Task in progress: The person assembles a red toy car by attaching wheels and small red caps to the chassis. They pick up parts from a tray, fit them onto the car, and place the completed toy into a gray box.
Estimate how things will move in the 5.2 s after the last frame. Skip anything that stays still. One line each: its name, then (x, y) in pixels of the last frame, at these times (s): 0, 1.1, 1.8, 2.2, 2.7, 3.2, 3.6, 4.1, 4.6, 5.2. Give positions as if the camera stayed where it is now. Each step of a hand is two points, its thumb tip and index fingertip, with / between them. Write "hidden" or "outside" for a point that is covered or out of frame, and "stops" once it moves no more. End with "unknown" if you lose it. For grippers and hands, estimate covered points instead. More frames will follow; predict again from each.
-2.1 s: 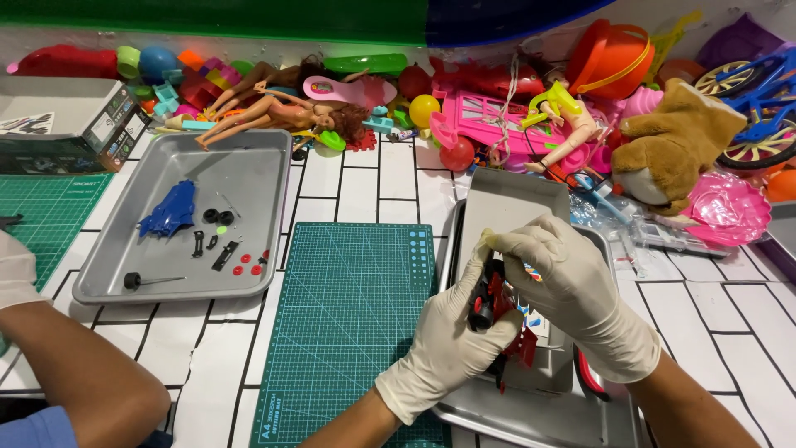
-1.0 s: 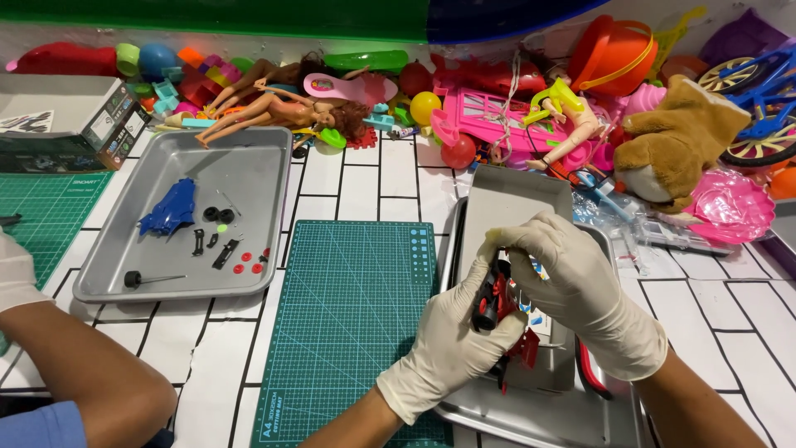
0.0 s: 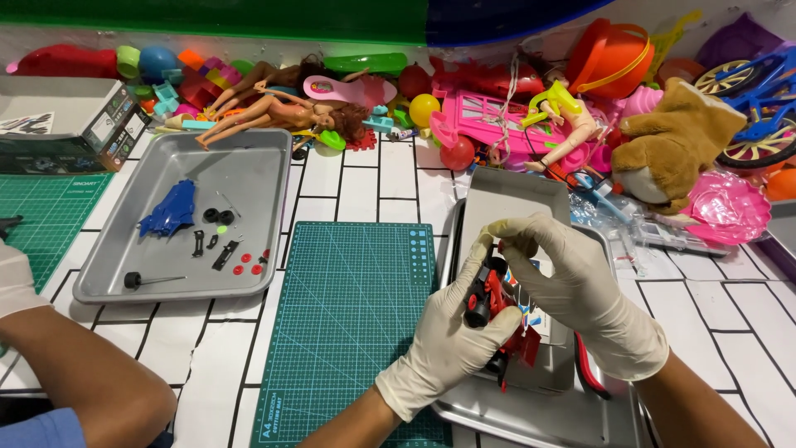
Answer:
right hand: (507, 242)/(497, 232) (513, 244)/(506, 240) (507, 245)/(503, 241) (509, 243)/(506, 241) (505, 243)/(504, 237) (504, 245)/(502, 236) (503, 247)/(503, 234) (505, 248)/(505, 237) (503, 245)/(509, 239) (510, 246)/(512, 246)

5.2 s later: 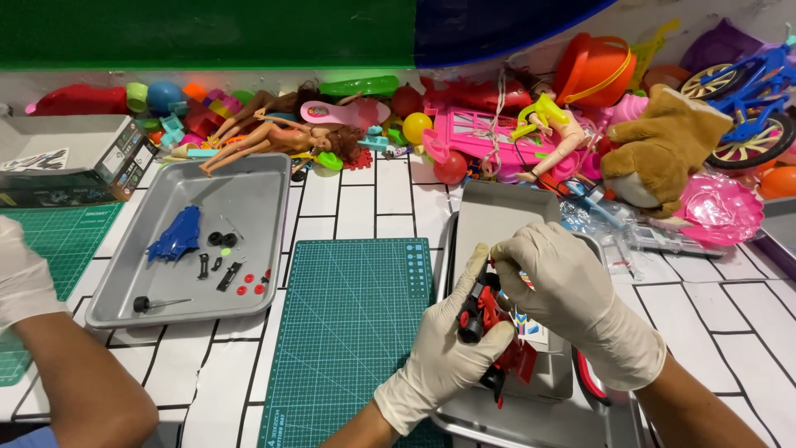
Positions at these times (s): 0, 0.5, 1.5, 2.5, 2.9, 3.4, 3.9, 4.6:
red toy car: (493, 326) (491, 325) (444, 294) (434, 298) (434, 299) (423, 291) stops
left hand: (504, 325)/(479, 245) (500, 324)/(479, 245) (450, 273)/(439, 246) (429, 276)/(437, 276) (429, 275)/(443, 281) (410, 264)/(422, 235) (412, 265)/(430, 249) (410, 257)/(422, 233)
right hand: (502, 256)/(503, 256) (496, 255)/(501, 255) (514, 302)/(510, 290) (525, 317)/(531, 320) (516, 357)/(523, 347) (488, 345)/(473, 352) (484, 359)/(496, 364) (501, 357)/(509, 361)

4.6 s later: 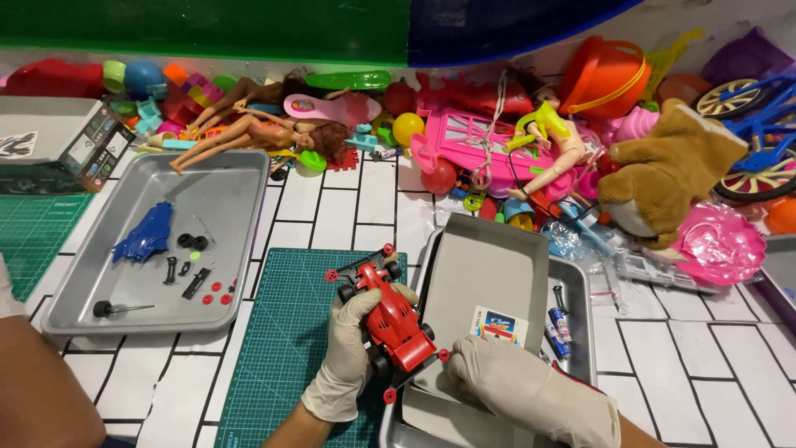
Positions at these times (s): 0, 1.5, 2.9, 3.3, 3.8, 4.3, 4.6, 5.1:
red toy car: (391, 320) (413, 311) (413, 325) (417, 318) (420, 310) stops
left hand: (375, 288)/(394, 258) (433, 319)/(383, 251) (423, 331)/(393, 258) (433, 329)/(398, 260) stops
right hand: (469, 387)/(476, 393) (421, 328)/(402, 316) (400, 344)/(391, 333) (411, 347)/(394, 333) (413, 344)/(401, 330) (412, 346)/(395, 325) (407, 352)/(392, 332) (412, 344)/(393, 328)

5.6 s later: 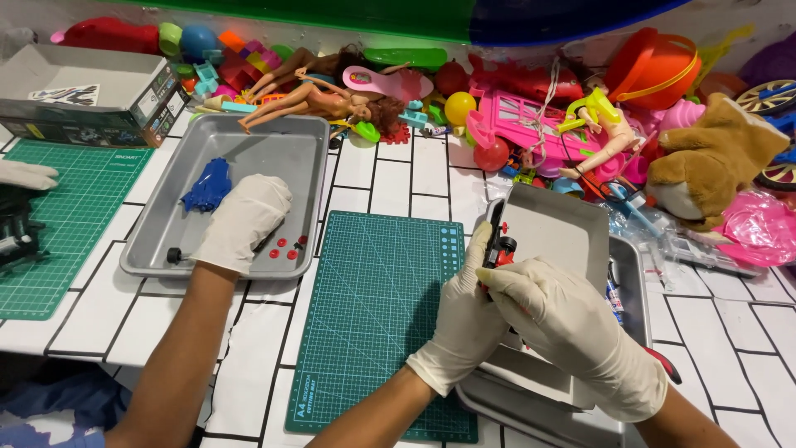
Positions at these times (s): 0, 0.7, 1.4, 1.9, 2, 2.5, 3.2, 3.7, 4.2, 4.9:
red toy car: (500, 256) (502, 257) (502, 257) (504, 258) (506, 257) (506, 254) (503, 251) (500, 264) (507, 257) (515, 282)
left hand: (511, 280)/(483, 224) (513, 279)/(482, 228) (513, 282)/(488, 232) (513, 277)/(491, 227) (508, 275)/(491, 233) (498, 269)/(489, 238) (500, 271)/(493, 237) (510, 270)/(487, 227) (509, 268)/(497, 230) (517, 272)/(484, 223)
right hand: (497, 293)/(484, 273) (505, 291)/(482, 267) (499, 299)/(492, 281) (498, 303)/(490, 285) (494, 306)/(487, 284) (498, 292)/(487, 278) (493, 296)/(485, 287) (499, 285)/(487, 270) (500, 290)/(484, 283) (521, 279)/(509, 242)

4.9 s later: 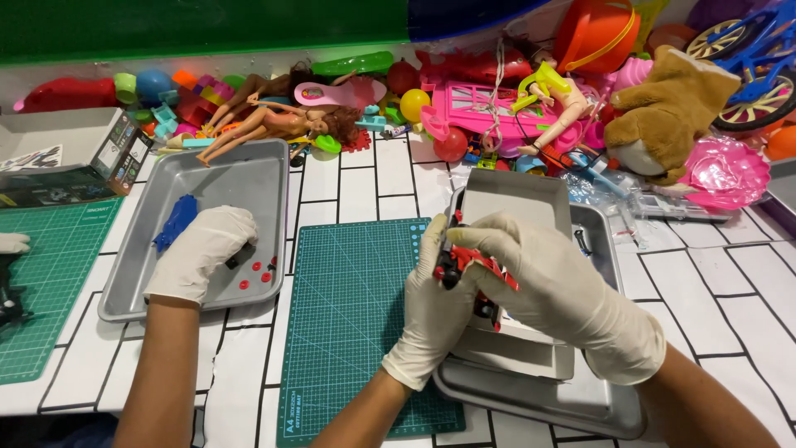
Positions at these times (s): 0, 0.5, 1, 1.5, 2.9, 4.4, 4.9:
red toy car: (473, 270) (425, 243) (428, 246) (437, 259) (437, 257) (419, 241) (415, 241)
left hand: (480, 260)/(441, 217) (420, 227)/(399, 220) (409, 235)/(408, 229) (420, 251)/(420, 240) (417, 242)/(431, 242) (424, 245)/(427, 232) (416, 240)/(420, 224)
right hand: (473, 267)/(453, 234) (501, 299)/(496, 290) (492, 324)/(460, 320) (498, 327)/(499, 333) (494, 325)/(481, 334) (490, 328)/(488, 333) (487, 328)/(489, 332)

